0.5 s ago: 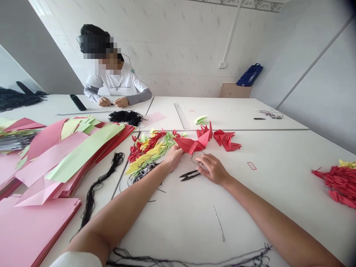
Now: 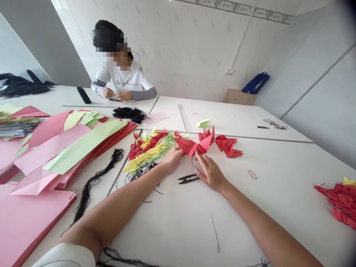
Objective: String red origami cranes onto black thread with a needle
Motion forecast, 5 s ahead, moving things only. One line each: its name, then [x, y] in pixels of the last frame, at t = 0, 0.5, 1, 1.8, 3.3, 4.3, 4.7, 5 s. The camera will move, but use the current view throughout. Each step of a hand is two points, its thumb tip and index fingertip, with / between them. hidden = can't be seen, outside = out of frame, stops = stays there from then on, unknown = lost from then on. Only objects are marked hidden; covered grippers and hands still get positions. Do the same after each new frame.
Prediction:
black thread snips: [189, 179] [189, 179] [189, 179] [189, 179] [206, 159] stops
red origami crane: [189, 147] [188, 146] [190, 147] [198, 156] stops
needle with black thread: [193, 161] [193, 160] [191, 161] [206, 175] stops
left hand: [191, 148]/[192, 149] [191, 147]/[192, 147] [191, 149]/[192, 149] [197, 157]/[193, 161] [195, 156]/[191, 159] [197, 158]/[193, 160] [197, 158]/[190, 162] [198, 160]/[191, 163]
right hand: [196, 170]/[195, 152] [195, 170]/[194, 152] [198, 166]/[194, 154] [207, 154]/[202, 154] [207, 159]/[206, 157] stops

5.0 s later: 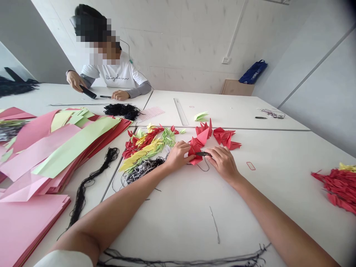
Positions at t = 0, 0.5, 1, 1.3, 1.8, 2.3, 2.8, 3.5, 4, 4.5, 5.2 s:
black thread snips: [203, 154] [203, 154] [204, 155] [205, 155] [205, 155] [206, 154] [206, 154] [226, 140] [297, 102] outside outside
red origami crane: [195, 151] [196, 152] [196, 153] [197, 153] [197, 153] [197, 154] [197, 153] [197, 155] [197, 152] [200, 151] [206, 137]
needle with black thread: [204, 168] [204, 168] [204, 169] [205, 169] [205, 169] [205, 168] [205, 168] [212, 144] [247, 123] [275, 92] [276, 81]
left hand: [195, 155]/[188, 158] [196, 155]/[189, 158] [196, 156]/[190, 158] [196, 157]/[191, 158] [196, 156]/[190, 159] [196, 157]/[190, 159] [196, 157]/[191, 159] [197, 157]/[190, 159] [195, 154]/[191, 157] [192, 150]/[195, 150] [203, 138]/[203, 139]
right hand: [206, 155]/[205, 152] [206, 154]/[205, 152] [207, 154]/[206, 153] [207, 155]/[206, 154] [207, 156]/[206, 153] [208, 155]/[206, 153] [208, 155]/[206, 153] [226, 141]/[223, 138] [303, 110]/[286, 109] outside/[328, 66] outside/[342, 54]

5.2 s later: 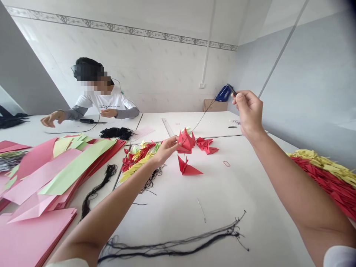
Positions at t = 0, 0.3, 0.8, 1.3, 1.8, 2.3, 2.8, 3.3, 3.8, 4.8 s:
black thread snips: [234, 92] [235, 91] [247, 88] [222, 146] [214, 176] [219, 176] stops
red origami crane: [186, 143] [189, 145] [187, 153] [181, 157] [180, 156] [181, 155] [186, 160] [205, 172] [210, 173] [196, 166]
red origami crane: [189, 168] [189, 168] [189, 168] [189, 168] [189, 168] [189, 168] [190, 175] [208, 187] [215, 181] [197, 170]
needle with black thread: [207, 111] [211, 113] [210, 122] [195, 164] [195, 164] [195, 153] [215, 110] [220, 121] [220, 124] [208, 161]
left hand: [183, 143]/[184, 145] [188, 147]/[191, 139] [191, 148]/[188, 153] [185, 152]/[182, 155] [183, 151]/[181, 154] [184, 151]/[183, 154] [188, 154]/[185, 158] [186, 159]/[186, 160] [209, 183]/[210, 161] [187, 144]/[190, 144]
right hand: [237, 92]/[233, 97] [241, 91]/[235, 97] [249, 88]/[246, 99] [219, 145]/[219, 148] [208, 167]/[207, 167] [207, 144]/[208, 147] [231, 76]/[231, 88] [228, 86]/[229, 90] [232, 77]/[224, 87] [205, 153]/[200, 150]

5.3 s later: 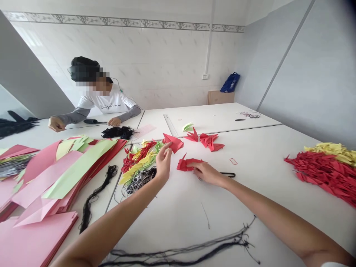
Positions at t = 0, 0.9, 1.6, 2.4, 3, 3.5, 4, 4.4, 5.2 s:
red origami crane: [190, 163] [177, 149] stops
red origami crane: [186, 167] [182, 154] [182, 154] [182, 154] [182, 154] hidden hidden hidden hidden
red origami crane: [174, 143] [170, 156] [167, 157] [168, 157] [168, 156] [173, 155] [174, 157] [172, 159] [175, 160]
needle with black thread: [200, 163] [186, 164] [176, 168] [177, 168] [177, 167] [178, 167] [181, 168] [180, 170] [177, 173]
left hand: [171, 148]/[171, 142] [169, 155]/[166, 158] [165, 154]/[163, 153] [164, 154]/[162, 153] [160, 153]/[165, 151] [171, 157]/[171, 157] [176, 160]/[176, 164] [175, 161]/[175, 164] [178, 161]/[180, 163]
right hand: [195, 169]/[186, 166] [184, 159]/[184, 163] [177, 167]/[175, 171] [178, 167]/[176, 171] [178, 166]/[178, 170] [181, 163]/[181, 167] [182, 160]/[182, 159] [181, 166]/[180, 155] [182, 168]/[181, 163]

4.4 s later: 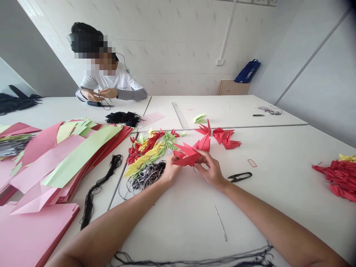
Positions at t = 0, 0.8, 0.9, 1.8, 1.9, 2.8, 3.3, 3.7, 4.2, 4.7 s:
needle with black thread: [195, 169] [190, 171] [190, 171] [188, 171] [188, 171] [188, 171] [189, 170] [191, 170] [190, 170] hidden
right hand: [195, 163]/[195, 151] [195, 166]/[195, 160] [195, 166]/[195, 161] [195, 165]/[194, 158] [195, 165]/[195, 157] [195, 164]/[196, 157] [195, 162]/[195, 157] [195, 162]/[195, 156] [195, 162]/[195, 156] [203, 153]/[202, 148]

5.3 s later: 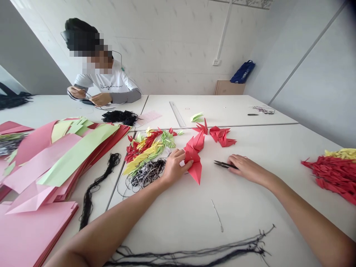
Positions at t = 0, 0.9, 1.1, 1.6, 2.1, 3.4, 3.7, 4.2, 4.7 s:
black thread snips: [226, 165] [203, 158] stops
right hand: [229, 167]/[232, 168] [203, 160]/[202, 159] stops

